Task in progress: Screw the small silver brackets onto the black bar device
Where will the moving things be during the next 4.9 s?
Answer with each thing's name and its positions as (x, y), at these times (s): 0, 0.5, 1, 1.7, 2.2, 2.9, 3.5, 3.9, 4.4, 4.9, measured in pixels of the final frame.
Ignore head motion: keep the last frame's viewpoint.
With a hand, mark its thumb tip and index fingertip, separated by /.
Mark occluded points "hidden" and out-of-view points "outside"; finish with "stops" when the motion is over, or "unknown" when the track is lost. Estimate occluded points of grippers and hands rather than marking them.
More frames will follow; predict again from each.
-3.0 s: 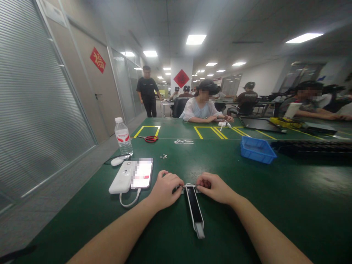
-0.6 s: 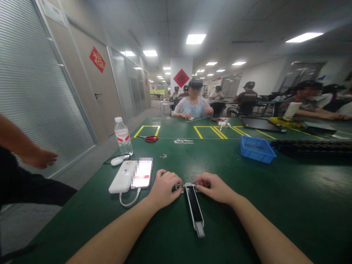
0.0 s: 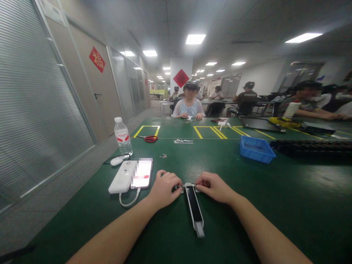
black bar device with silver frame: (194, 207) (195, 207) (194, 207) (194, 207) (194, 207) (195, 207) (195, 207) (194, 207) (197, 206) (202, 203)
small silver bracket: (197, 189) (197, 189) (197, 189) (197, 190) (197, 190) (197, 189) (197, 189) (197, 189) (198, 189) (204, 186)
left hand: (180, 188)/(181, 188) (180, 188)/(181, 188) (181, 187)/(182, 188) (181, 188)/(182, 187) (180, 186)/(182, 187) (180, 188)/(182, 188) (181, 187)/(183, 187) (181, 188)/(183, 188) (182, 187)/(184, 187) (186, 198)/(191, 178)
right hand: (198, 187)/(197, 188) (198, 188)/(197, 188) (200, 189)/(198, 188) (199, 188)/(198, 187) (199, 187)/(198, 187) (199, 188)/(197, 187) (200, 189)/(198, 187) (199, 188)/(195, 187) (200, 187)/(197, 187) (206, 185)/(204, 187)

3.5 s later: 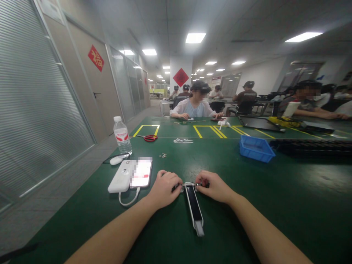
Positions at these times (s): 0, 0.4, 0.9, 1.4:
black bar device with silver frame: (194, 206) (194, 206) (197, 205) (201, 202)
small silver bracket: (197, 188) (197, 188) (198, 188) (203, 185)
left hand: (180, 187)/(182, 186) (180, 187)/(182, 187) (182, 186)/(184, 186) (186, 197)/(190, 178)

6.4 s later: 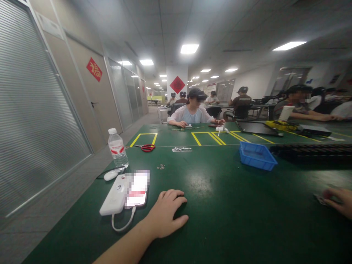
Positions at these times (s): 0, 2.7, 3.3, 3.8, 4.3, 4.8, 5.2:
black bar device with silver frame: hidden hidden hidden hidden outside (349, 212) outside

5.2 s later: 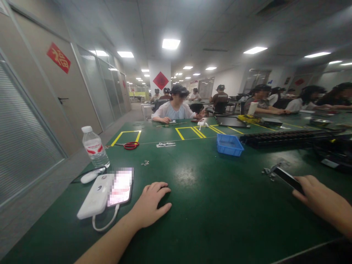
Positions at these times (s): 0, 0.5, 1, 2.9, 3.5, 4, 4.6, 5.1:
black bar device with silver frame: (289, 180) (285, 181) (290, 182) hidden hidden (200, 191) (182, 195) (183, 196)
left hand: (169, 205)/(172, 193) (169, 205)/(172, 193) (168, 205)/(171, 193) (169, 205)/(172, 193) (169, 205)/(172, 193) (168, 206)/(174, 189) (175, 218)/(184, 200) (184, 221)/(191, 201)

